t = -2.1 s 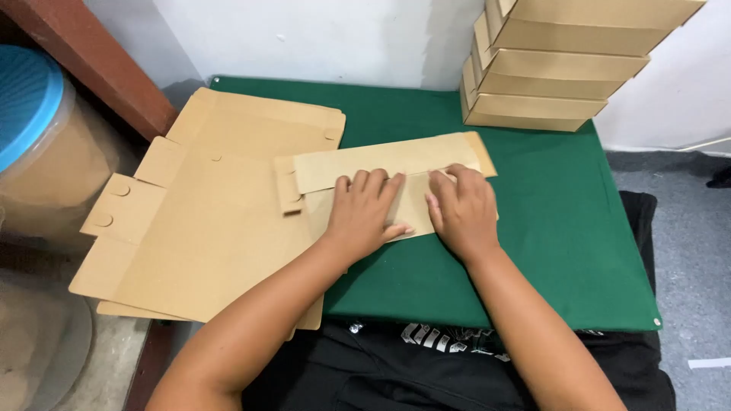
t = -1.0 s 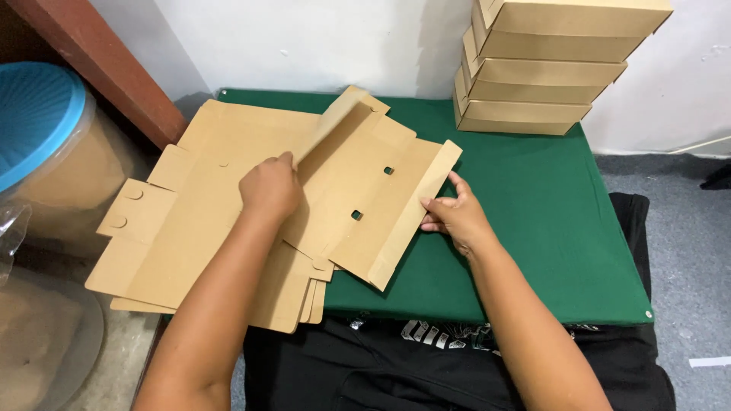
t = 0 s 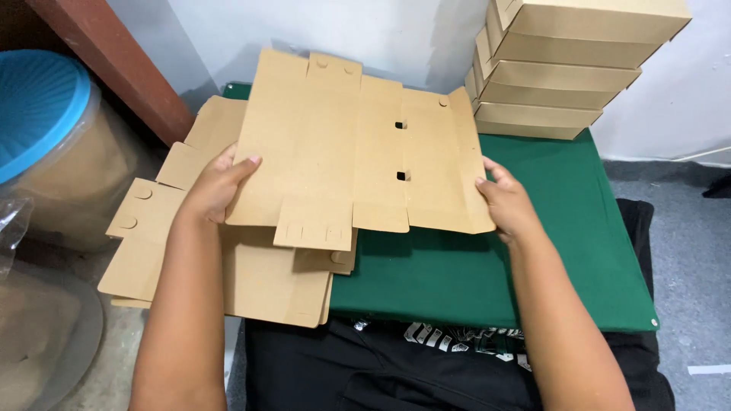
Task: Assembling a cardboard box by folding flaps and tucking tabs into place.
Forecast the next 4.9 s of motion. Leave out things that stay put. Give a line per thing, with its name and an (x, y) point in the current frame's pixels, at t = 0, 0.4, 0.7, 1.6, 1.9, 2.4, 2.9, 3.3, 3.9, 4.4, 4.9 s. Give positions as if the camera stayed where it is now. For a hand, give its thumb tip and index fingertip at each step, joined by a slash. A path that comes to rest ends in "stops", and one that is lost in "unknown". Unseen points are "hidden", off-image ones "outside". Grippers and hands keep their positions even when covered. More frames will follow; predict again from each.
brown cardboard box blank with two square holes: (356, 154) (370, 178) (375, 176) (373, 171) (377, 168) (374, 166) (375, 166) (374, 164) (373, 167) (372, 167) (362, 165)
left hand: (261, 158)/(258, 139) (317, 203)/(305, 160) (398, 266)/(395, 210) (404, 222)/(410, 219) (416, 240)/(420, 221) (413, 234)/(418, 224) (406, 216)/(408, 216) (404, 219)/(408, 214) (406, 221)/(409, 214) (396, 210)/(406, 204) (385, 209)/(385, 199)
right hand: (479, 181)/(482, 158) (464, 212)/(465, 188) (417, 266)/(411, 220) (431, 216)/(444, 205) (431, 217)/(442, 216) (459, 222)/(462, 218) (416, 207)/(425, 208) (451, 200)/(459, 206) (428, 207)/(425, 202) (429, 197)/(430, 193) (458, 191)/(457, 195)

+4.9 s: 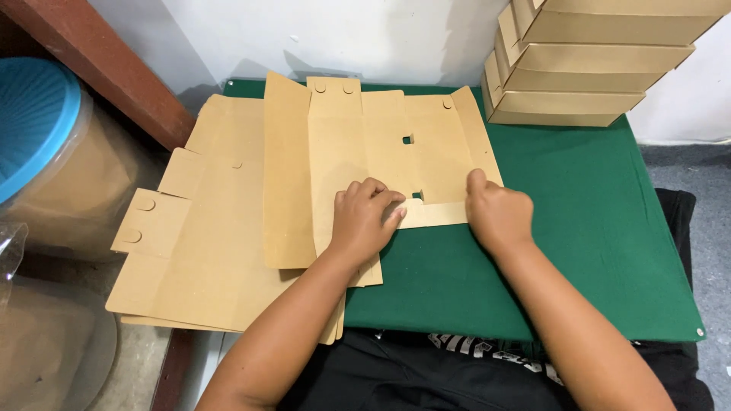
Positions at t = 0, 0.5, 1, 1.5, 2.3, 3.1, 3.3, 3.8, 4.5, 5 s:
brown cardboard box blank with two square holes: (372, 166) (374, 165) (375, 164) (379, 168) (375, 170) (393, 167) (396, 171) (396, 170) (392, 173) (399, 177)
left hand: (399, 213)/(399, 202) (400, 214)/(400, 200) (402, 221)/(404, 209) (410, 239)/(407, 214) (344, 291)/(345, 236) (376, 191)/(357, 190) (375, 192)/(370, 170) (354, 181)/(359, 163) (305, 165)/(304, 151) (334, 183)/(337, 160)
right hand: (479, 191)/(478, 195) (427, 200)/(429, 196) (452, 206)/(460, 207) (444, 224)/(438, 211) (415, 219)/(415, 205) (429, 224)/(429, 211) (427, 228)/(432, 207) (355, 223)/(366, 223) (359, 223)/(370, 224) (360, 224)/(371, 220)

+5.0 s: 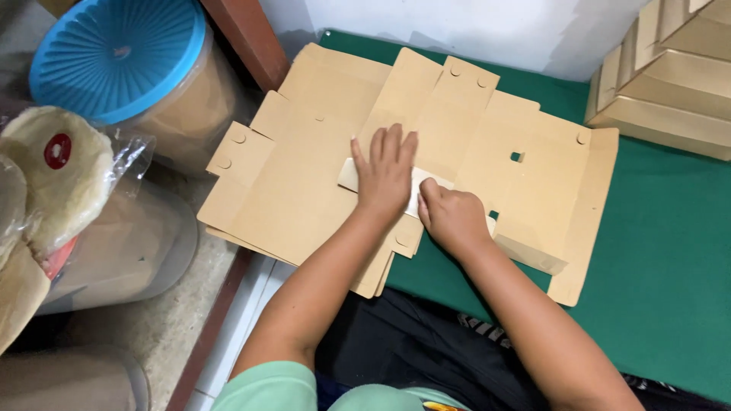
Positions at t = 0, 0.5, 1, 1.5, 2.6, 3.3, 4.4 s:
left hand: (406, 157)/(413, 135) (410, 164)/(412, 145) (410, 164)/(412, 144) (411, 162)/(413, 143) (464, 193)/(465, 167) (470, 200)/(463, 167) (470, 199)/(463, 167)
right hand: (420, 201)/(431, 200) (428, 178)/(432, 178) (420, 237)/(423, 202) (561, 166)/(530, 155) (470, 179)/(476, 156) (548, 321)/(544, 232) (561, 221)/(554, 209)

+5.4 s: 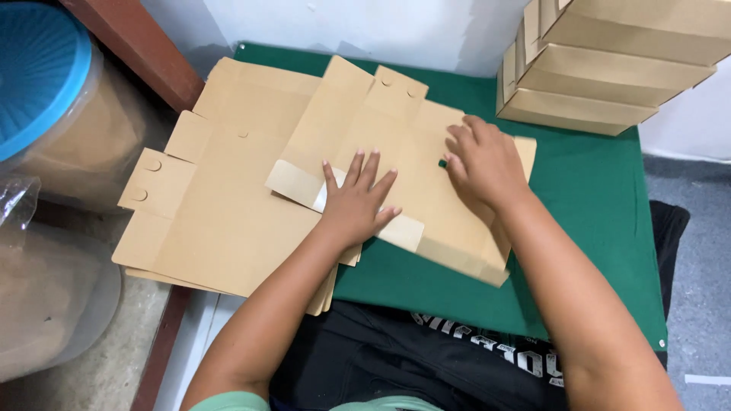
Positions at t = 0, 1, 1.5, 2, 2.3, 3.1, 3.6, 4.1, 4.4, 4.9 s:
brown cardboard box blank with two square holes: (397, 169) (401, 199) (409, 187) stops
left hand: (397, 208)/(393, 174) (388, 188)/(367, 148) (392, 179)/(380, 137) (397, 177)/(388, 135) (395, 176)/(387, 135) (401, 174)/(390, 132) (402, 176)/(391, 134) stops
right hand: (450, 157)/(453, 129) (488, 177)/(484, 171) (498, 152)/(509, 149) (488, 122)/(491, 100) (414, 130)/(428, 103) (408, 121)/(432, 95) (507, 129)/(468, 109) (397, 210)/(398, 166) (493, 179)/(486, 168) (470, 194)/(435, 163)

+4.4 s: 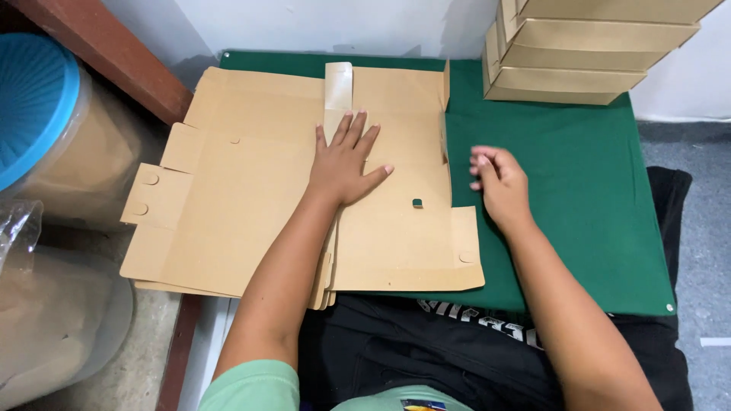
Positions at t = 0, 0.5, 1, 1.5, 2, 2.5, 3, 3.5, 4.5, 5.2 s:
brown cardboard box blank with two square holes: (395, 174) (394, 174) (390, 172) (386, 173) (387, 159) (390, 124) (401, 133) (338, 158) (385, 156) (381, 164)
left hand: (390, 170)/(378, 130) (393, 170)/(377, 130) (391, 169)/(377, 129) (308, 139)/(292, 110) (341, 145)/(331, 114) (324, 116)/(313, 97) (321, 147)/(344, 152) (277, 151)/(277, 131) (397, 220)/(405, 198) (379, 236)/(384, 196)
right hand: (483, 160)/(475, 150) (457, 175)/(421, 149) (389, 203)/(397, 156) (402, 183)/(405, 160) (459, 162)/(449, 148) (486, 138)/(471, 132) (458, 128)/(460, 116) (460, 168)/(455, 142) (424, 189)/(433, 191) (405, 206)/(397, 177)

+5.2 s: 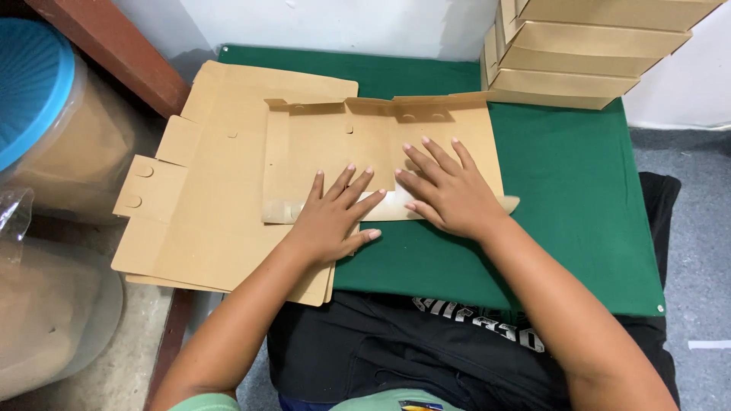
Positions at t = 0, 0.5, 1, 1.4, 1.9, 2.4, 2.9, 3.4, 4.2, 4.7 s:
brown cardboard box blank with two square holes: (383, 162) (388, 154) (394, 168) (394, 169) (393, 171) (393, 167) (395, 167) (397, 162) (397, 166) (401, 168)
left hand: (379, 234)/(384, 194) (365, 196)/(367, 167) (372, 198)/(362, 157) (366, 194)/(363, 163) (378, 196)/(368, 163) (365, 187)/(370, 161) (320, 168)/(312, 140) (357, 197)/(347, 149) (401, 195)/(400, 163) (403, 196)/(402, 173)
right hand: (406, 204)/(398, 175) (402, 188)/(391, 162) (401, 207)/(396, 178) (405, 190)/(397, 172) (406, 184)/(402, 168) (403, 205)/(402, 176) (436, 200)/(434, 172) (426, 207)/(433, 169) (431, 207)/(433, 177) (513, 171)/(527, 154)

